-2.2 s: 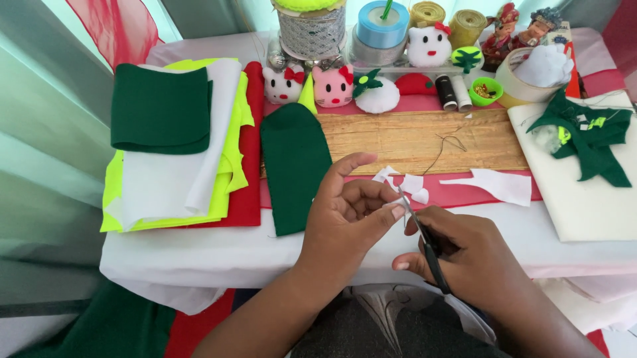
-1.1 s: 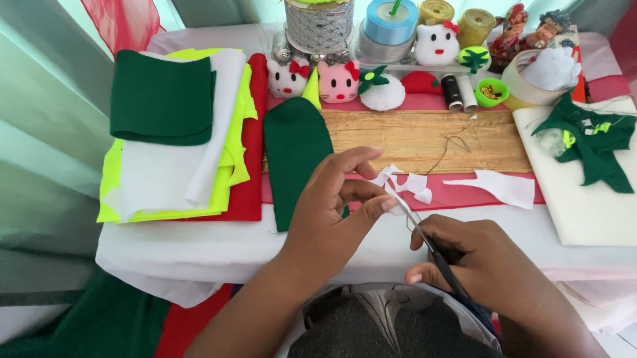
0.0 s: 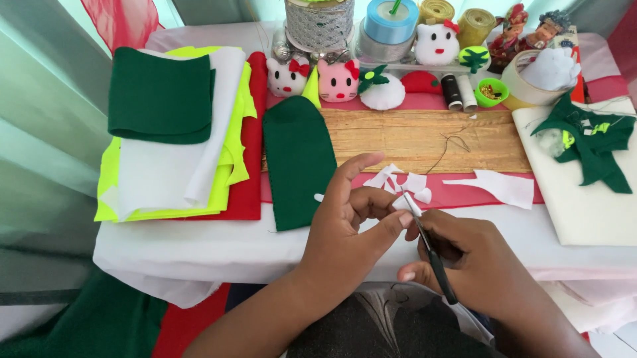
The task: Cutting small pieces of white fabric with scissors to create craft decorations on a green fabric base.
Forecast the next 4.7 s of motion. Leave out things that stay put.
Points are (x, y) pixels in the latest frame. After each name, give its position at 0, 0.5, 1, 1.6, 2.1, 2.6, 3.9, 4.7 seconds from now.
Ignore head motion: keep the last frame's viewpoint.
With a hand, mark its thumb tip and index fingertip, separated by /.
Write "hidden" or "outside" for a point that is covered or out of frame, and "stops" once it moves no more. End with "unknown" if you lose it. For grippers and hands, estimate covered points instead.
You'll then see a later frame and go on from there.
black-handled scissors: (429, 248) (436, 251) (439, 255) (439, 256) (436, 253) (440, 245) (493, 205) (480, 210)
small white fabric heart cutout: (404, 204) (404, 205) (403, 208) (404, 211) (402, 211) (397, 209) (413, 204) (419, 212)
left hand: (406, 219)/(383, 162) (402, 217)/(378, 156) (400, 218)/(376, 157) (402, 223)/(379, 159) (400, 221)/(378, 158) (396, 214)/(376, 157) (410, 212)/(418, 194) (422, 224)/(422, 198)
right hand: (397, 274)/(416, 248) (406, 277)/(423, 253) (408, 278)/(427, 258) (406, 278)/(423, 257) (405, 274)/(424, 257) (410, 266)/(423, 251) (439, 211)/(467, 193) (430, 216)/(455, 197)

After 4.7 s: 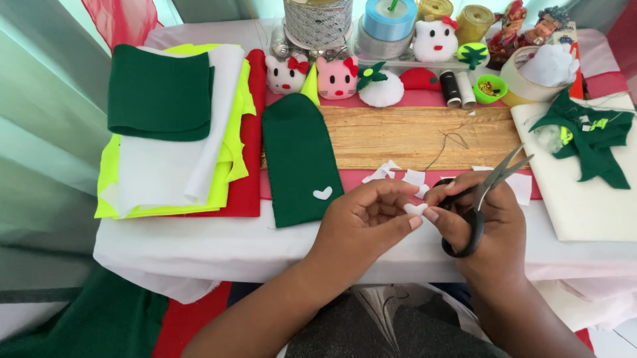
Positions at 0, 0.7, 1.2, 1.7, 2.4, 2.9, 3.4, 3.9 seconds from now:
black-handled scissors: (477, 206) (482, 204) (494, 192) (488, 193) (482, 207) (476, 214) stops
small white fabric heart cutout: (416, 209) (420, 209) (431, 205) (428, 204) (425, 208) (412, 198) (413, 211) (421, 214)
left hand: (419, 221)/(419, 194) (420, 220)/(409, 216) (403, 211)/(399, 207) (414, 216)/(422, 197) (422, 220)/(423, 202) (408, 201)/(412, 192) (411, 210)/(407, 185) (419, 220)/(419, 199)
right hand: (427, 213)/(452, 193) (430, 212)/(457, 192) (446, 201)/(471, 182) (439, 202)/(462, 183) (432, 206)/(462, 196) (428, 212)/(458, 199) (423, 215)/(450, 203) (427, 216)/(458, 205)

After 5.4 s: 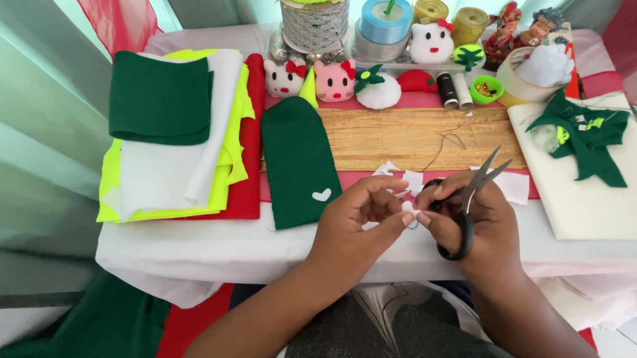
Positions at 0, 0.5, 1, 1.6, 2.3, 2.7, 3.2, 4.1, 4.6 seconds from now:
black-handled scissors: (466, 206) (467, 202) (440, 211) (412, 232) stops
small white fabric heart cutout: (409, 208) (408, 213) (396, 196) (392, 197) (390, 197) (390, 196) (390, 197) (382, 192) (383, 194)
left hand: (410, 216)/(406, 184) (412, 219)/(407, 182) (394, 205)/(386, 184) (388, 204)/(377, 178) (387, 203)/(373, 173) (387, 204)/(374, 174) (386, 203)/(374, 173) (378, 198)/(369, 172) (378, 200)/(367, 172)
right hand: (412, 213)/(434, 197) (420, 214)/(444, 195) (414, 233)/(409, 207) (394, 260)/(399, 234) (390, 260)/(399, 234) (390, 258)/(399, 234) (387, 258)/(399, 234) (388, 256)/(397, 235) (383, 257)/(398, 237)

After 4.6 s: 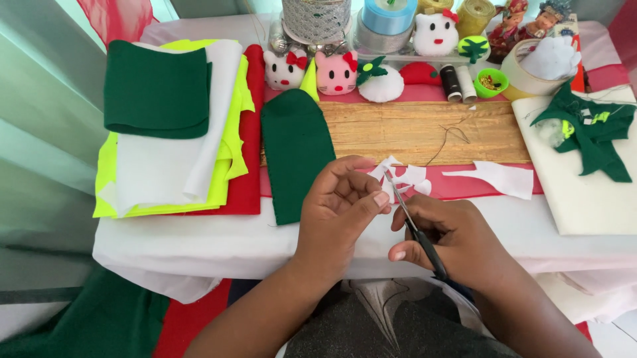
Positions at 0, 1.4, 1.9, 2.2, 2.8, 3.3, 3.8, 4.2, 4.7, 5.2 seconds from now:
black-handled scissors: (415, 230) (422, 230) (431, 233) (435, 231) (433, 231) (433, 232) (432, 233) (431, 234) (432, 240) (433, 244)
small white fabric heart cutout: (388, 191) (401, 189) (395, 202) (384, 192) (403, 193) (404, 194) (404, 195) (401, 193) (395, 196) (394, 198)
left hand: (384, 196)/(372, 168) (401, 193)/(387, 164) (402, 207)/(384, 146) (390, 198)/(378, 142) (411, 200)/(394, 154) (412, 201)/(395, 154) (411, 202)/(397, 155) (409, 203)/(395, 156) (403, 204)/(389, 152) (401, 206)/(388, 152)
right hand: (387, 254)/(403, 234) (400, 259)/(404, 231) (421, 269)/(412, 238) (404, 253)/(408, 225) (419, 267)/(419, 239) (421, 270)/(418, 240) (416, 267)/(418, 242) (413, 266)/(418, 240) (420, 275)/(415, 244) (415, 276)/(414, 243)

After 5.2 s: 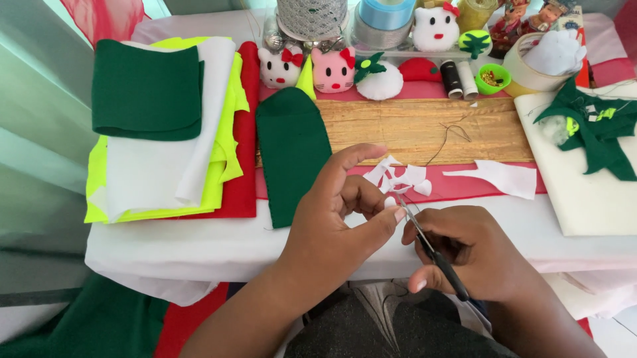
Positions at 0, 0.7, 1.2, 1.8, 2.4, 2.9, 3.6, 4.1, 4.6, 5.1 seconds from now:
black-handled scissors: (432, 250) (430, 250) (428, 248) (428, 252) (426, 252) (426, 251) (429, 243) (452, 213) (434, 232) (431, 243)
small white fabric heart cutout: (391, 203) (388, 202) (386, 203) (381, 205) (377, 206) (375, 207) (371, 206) (393, 191) (396, 194) (392, 206)
left hand: (398, 212)/(385, 155) (395, 211)/(384, 153) (393, 212)/(381, 150) (389, 215)/(375, 143) (386, 217)/(364, 135) (383, 219)/(362, 130) (381, 219)/(361, 129) (387, 194)/(387, 161) (395, 197)/(390, 169) (391, 205)/(383, 156)
right hand: (414, 284)/(413, 248) (411, 282)/(411, 250) (408, 280)/(409, 249) (408, 286)/(408, 255) (403, 286)/(404, 253) (401, 285)/(404, 253) (410, 276)/(407, 247) (420, 230)/(423, 212) (411, 261)/(411, 232) (415, 273)/(411, 249)

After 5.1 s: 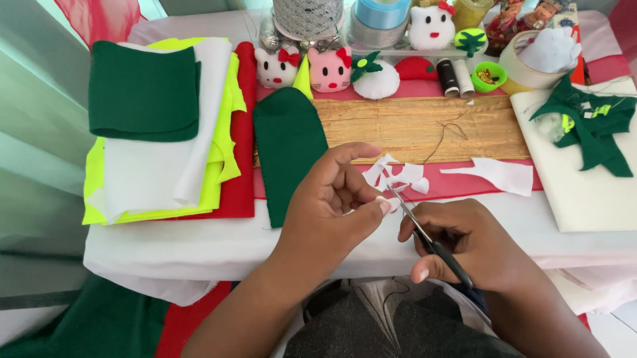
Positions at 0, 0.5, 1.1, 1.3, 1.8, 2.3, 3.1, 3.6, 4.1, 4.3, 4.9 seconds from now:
left hand: (389, 203)/(380, 155) (388, 206)/(383, 158) (385, 205)/(381, 156) (384, 204)/(379, 153) (382, 202)/(373, 152) (385, 200)/(375, 153) (380, 200)/(369, 152) (382, 201)/(373, 153) (377, 200)/(368, 151) stops
right hand: (413, 271)/(409, 247) (409, 272)/(409, 245) (404, 267)/(407, 244) (402, 264)/(408, 243) (405, 268)/(407, 244) (401, 266)/(407, 243) (403, 267)/(407, 244) (398, 267)/(406, 244) stops

